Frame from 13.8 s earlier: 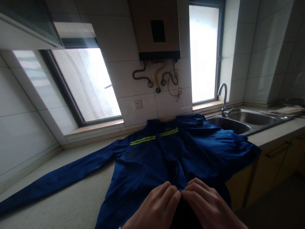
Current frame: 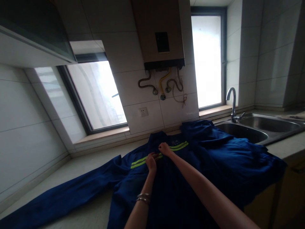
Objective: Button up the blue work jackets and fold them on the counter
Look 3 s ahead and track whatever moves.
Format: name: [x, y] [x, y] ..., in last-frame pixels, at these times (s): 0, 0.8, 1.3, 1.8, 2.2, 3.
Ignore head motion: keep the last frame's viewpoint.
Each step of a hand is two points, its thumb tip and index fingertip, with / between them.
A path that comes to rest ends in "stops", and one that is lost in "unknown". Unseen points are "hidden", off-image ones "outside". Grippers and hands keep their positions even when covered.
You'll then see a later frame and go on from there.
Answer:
blue work jacket with yellow stripes: [166, 176] [164, 177] [164, 177] [165, 178] [163, 175] [164, 166]
left hand: [151, 154]/[156, 152] [148, 156]/[154, 154] [149, 156]/[155, 154] [149, 156]/[155, 154] [155, 159]/[151, 155] [157, 151]/[153, 148]
right hand: [160, 148]/[159, 149] [159, 150]/[159, 152] [159, 151]/[157, 151] [156, 154]/[156, 151] [159, 155]/[161, 148] [161, 147]/[164, 143]

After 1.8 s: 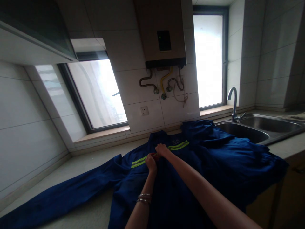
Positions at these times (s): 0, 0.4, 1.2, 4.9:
blue work jacket with yellow stripes: [165, 176] [164, 174] [165, 165] [172, 176]
left hand: [150, 155]/[155, 153] [156, 157]/[151, 154] [158, 149]/[154, 146] [167, 161]/[167, 164]
right hand: [157, 153]/[157, 150] [160, 153]/[162, 147] [162, 146]/[164, 142] unknown

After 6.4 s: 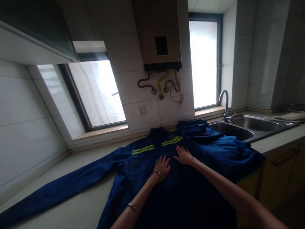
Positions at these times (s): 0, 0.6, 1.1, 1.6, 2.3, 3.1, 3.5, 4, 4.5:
blue work jacket with yellow stripes: [163, 173] [163, 172] [163, 172] [163, 172] [166, 169] [166, 166] stops
right hand: [174, 156]/[176, 148] [179, 147]/[176, 144] [180, 148]/[175, 146] unknown

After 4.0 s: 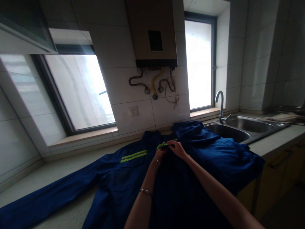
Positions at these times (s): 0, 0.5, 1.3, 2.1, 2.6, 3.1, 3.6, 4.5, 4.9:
blue work jacket with yellow stripes: [160, 176] [160, 175] [160, 175] [160, 176] [160, 176] [160, 176] [156, 179] stops
right hand: [170, 146]/[167, 143] [168, 147]/[167, 146] [169, 150]/[167, 149] [170, 149]/[168, 150] [169, 149]/[167, 148] [171, 150]/[171, 149] [173, 148]/[172, 150] [173, 149]/[173, 152] [175, 145]/[173, 143]

